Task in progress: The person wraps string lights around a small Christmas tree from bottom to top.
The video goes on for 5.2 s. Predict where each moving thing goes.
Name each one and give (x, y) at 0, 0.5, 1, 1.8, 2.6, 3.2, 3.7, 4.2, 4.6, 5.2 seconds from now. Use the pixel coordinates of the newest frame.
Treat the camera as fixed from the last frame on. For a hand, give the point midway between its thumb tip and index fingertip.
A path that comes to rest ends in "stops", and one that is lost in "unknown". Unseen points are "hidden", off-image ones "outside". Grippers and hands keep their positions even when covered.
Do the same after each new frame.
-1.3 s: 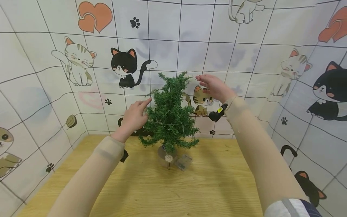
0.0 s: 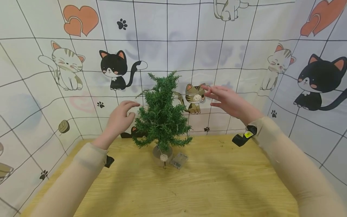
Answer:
string lights with white woven balls: (197, 98) (195, 105) (189, 113) (189, 115) (160, 110) (156, 100) (157, 97) (158, 95) (158, 94) (152, 89)
left hand: (138, 108) (141, 104) (167, 111) (187, 116) (163, 98) (148, 70) (152, 64) (156, 92) (154, 96) (154, 101)
right hand: (211, 93) (215, 100) (213, 109) (193, 120) (168, 108) (157, 80) (158, 73) (159, 71) (154, 67) (159, 65)

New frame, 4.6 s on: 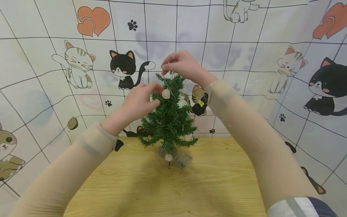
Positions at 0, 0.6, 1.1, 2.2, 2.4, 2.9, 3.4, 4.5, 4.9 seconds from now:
string lights with white woven balls: (166, 94) (160, 89) (161, 90) (162, 92) (162, 91) (162, 86) (162, 85) (164, 80) (163, 80)
left hand: (162, 96) (162, 101) (163, 104) (164, 106) (165, 106) (164, 105) (164, 104) (151, 111) (150, 115)
right hand: (164, 68) (168, 66) (176, 66) (185, 84) (184, 90) (181, 100) (181, 101) (180, 108) (182, 108)

